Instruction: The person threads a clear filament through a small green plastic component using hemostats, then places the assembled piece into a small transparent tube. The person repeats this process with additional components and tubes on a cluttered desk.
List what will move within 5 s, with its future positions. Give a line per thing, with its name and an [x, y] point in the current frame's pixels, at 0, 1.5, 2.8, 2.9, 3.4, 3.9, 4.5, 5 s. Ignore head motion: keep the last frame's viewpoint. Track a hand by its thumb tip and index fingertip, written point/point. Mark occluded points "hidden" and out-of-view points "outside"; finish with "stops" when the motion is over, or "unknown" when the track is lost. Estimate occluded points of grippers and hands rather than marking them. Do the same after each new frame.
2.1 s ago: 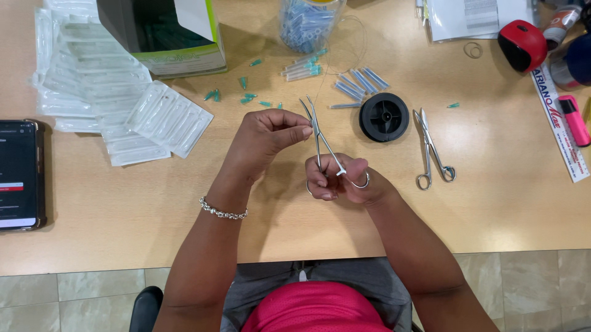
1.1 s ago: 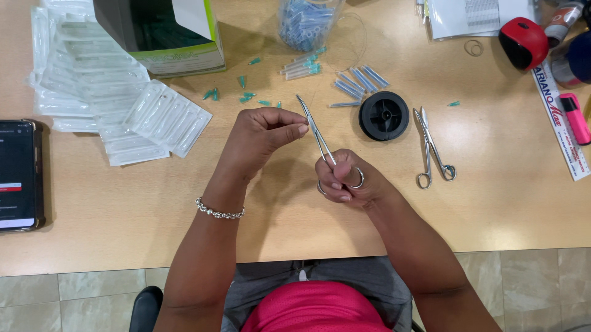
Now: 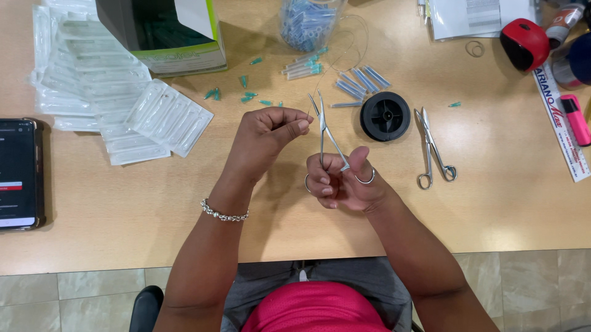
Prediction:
metal hemostat forceps: [326, 135] [321, 138] [328, 148] [328, 148] [328, 152] [325, 153] stops
left hand: [308, 121]/[310, 118] [309, 127]/[310, 122] [307, 126]/[306, 121] [307, 127]/[307, 123] stops
right hand: [372, 145]/[325, 180] [358, 150]/[331, 184] [323, 194]/[344, 178] [323, 194]/[344, 182] [322, 197]/[341, 188] [319, 194]/[343, 185] [319, 192]/[341, 185] [316, 199]/[336, 190]

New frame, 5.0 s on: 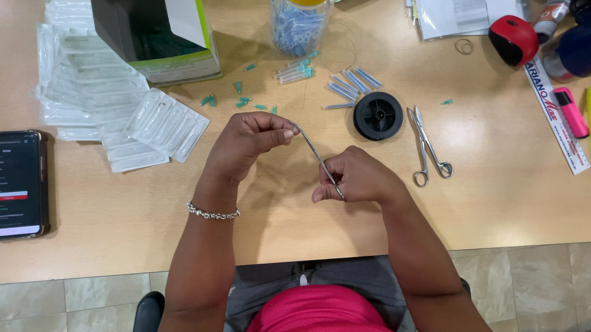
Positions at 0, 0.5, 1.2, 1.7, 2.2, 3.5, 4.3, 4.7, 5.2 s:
metal hemostat forceps: [318, 157] [320, 153] [337, 179] stops
clear filament with needle tip: [300, 111] [296, 125] [286, 117] [301, 132] [309, 130] [298, 125] [308, 127] [303, 125] [310, 129]
left hand: [297, 133]/[297, 128] [292, 139]/[293, 132] [281, 132]/[286, 115] [301, 140]/[298, 105] [307, 141]/[313, 127] [284, 118]/[292, 105] [300, 127]/[308, 116] [299, 125]/[305, 108] [305, 135]/[314, 122]
right hand: [311, 200]/[331, 190] [309, 201]/[335, 180] [355, 212]/[350, 158] [301, 125]/[302, 123] [309, 123]/[312, 126] [308, 130]/[300, 127] [316, 138]/[312, 135] [310, 138]/[309, 137] [317, 131]/[317, 127]

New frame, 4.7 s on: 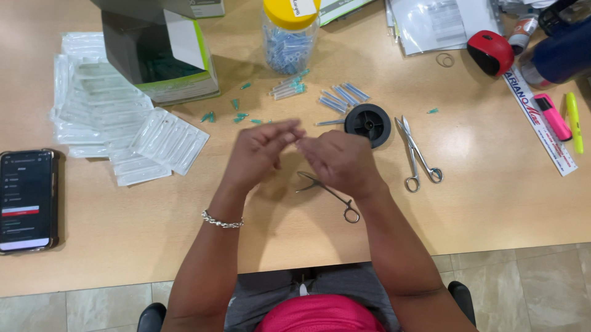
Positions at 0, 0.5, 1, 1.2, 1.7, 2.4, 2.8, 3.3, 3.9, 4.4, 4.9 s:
clear filament with needle tip: [296, 136] [303, 139] [310, 147] [281, 119] [303, 142] [299, 127] [290, 125] [302, 144] [303, 153] [304, 155] [299, 156]
left hand: [292, 136]/[298, 120] [299, 145]/[307, 133] [304, 157]/[315, 148] [283, 128]/[289, 112] [300, 150]/[307, 144] [298, 132]/[301, 126] [290, 129]/[295, 121] [302, 148]/[308, 148] [307, 158]/[310, 160] [304, 164]/[301, 150] [301, 160]/[299, 145]
right hand: [303, 147]/[302, 146] [309, 140]/[309, 136] [318, 132]/[315, 130] [297, 145]/[302, 148] [312, 132]/[312, 133] [303, 138]/[304, 131] [298, 144]/[297, 145] [311, 150]/[310, 132] [308, 158]/[317, 144] [311, 163]/[310, 139] [303, 161]/[299, 153]

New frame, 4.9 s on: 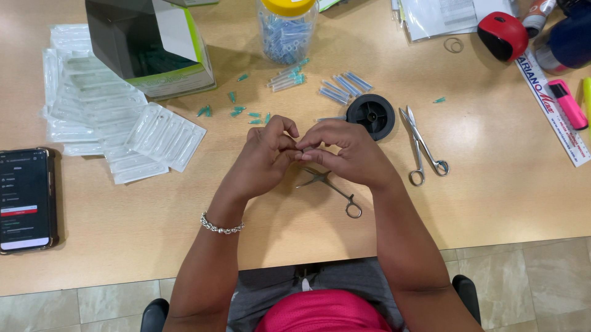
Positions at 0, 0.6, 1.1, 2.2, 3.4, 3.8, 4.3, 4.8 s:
clear filament with needle tip: [298, 150] [304, 135] [303, 140] [298, 139] [290, 145] [292, 139] [307, 131] [305, 132]
left hand: [300, 154]/[298, 139] [301, 138]/[303, 130] [298, 141]/[297, 127] [302, 139]/[298, 134] [291, 152]/[285, 139] [287, 141]/[279, 128] [262, 141]/[260, 138] [288, 142]/[287, 133]
right hand: [302, 155]/[297, 147] [307, 132]/[307, 130] [307, 131]/[305, 131] [294, 155]/[288, 125] [294, 146]/[289, 143] [295, 137]/[294, 135] [311, 124]/[309, 126] [311, 125]/[308, 127]

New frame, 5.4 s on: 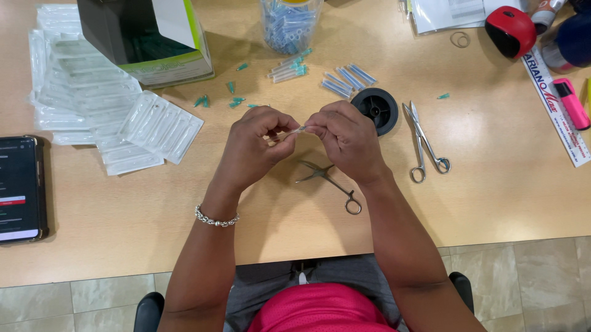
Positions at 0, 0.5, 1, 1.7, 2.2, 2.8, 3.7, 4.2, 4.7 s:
clear filament with needle tip: [305, 128] [302, 130] [302, 130] [305, 130] [310, 131] [311, 139] [310, 138] [308, 136] [306, 129]
small transparent tube: [287, 135] [288, 135] [290, 134] [313, 125] [318, 126] [315, 139] [314, 138] [311, 135] [307, 128]
left hand: [297, 136]/[295, 128] [299, 134]/[298, 129] [300, 133]/[297, 129] [296, 136]/[305, 130] [304, 137]/[303, 140] [307, 146]/[305, 145] [306, 145]/[305, 144] [300, 139]/[305, 121] [300, 135]/[298, 117]
right hand: [311, 122]/[309, 124] [308, 125]/[306, 124] [307, 128]/[302, 123] [317, 126]/[316, 112] [315, 134]/[317, 115] [311, 145]/[310, 133] [309, 139]/[309, 136] [312, 138]/[313, 133] [308, 129]/[312, 121]

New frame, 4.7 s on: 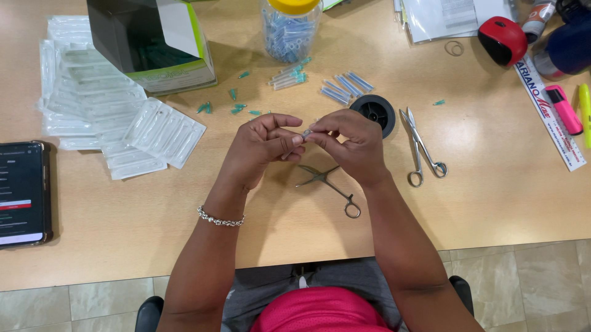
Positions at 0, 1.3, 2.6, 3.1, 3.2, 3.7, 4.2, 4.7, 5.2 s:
clear filament with needle tip: [306, 135] [308, 126] [325, 109] hidden hidden hidden hidden hidden hidden
small transparent tube: [307, 134] [310, 125] [326, 109] [329, 102] [326, 104] hidden hidden hidden hidden
needle with green hub and clear cap: hidden hidden hidden hidden [282, 78] [303, 120] [305, 128] [310, 133] [303, 140]
left hand: [300, 141]/[298, 124] [298, 132]/[298, 128] [289, 91]/[289, 81] [284, 97]/[284, 85] [281, 96]/[281, 82] [298, 127]/[302, 113] [297, 140]/[294, 140] [299, 142]/[309, 140] [276, 135]/[281, 130]
right hand: [308, 135]/[312, 128] [311, 126]/[314, 116] [331, 110]/[332, 106] [335, 102]/[336, 97] [334, 104]/[334, 99] [305, 124]/[305, 118] [309, 122]/[304, 118] [318, 123]/[305, 114] [307, 138]/[305, 134]

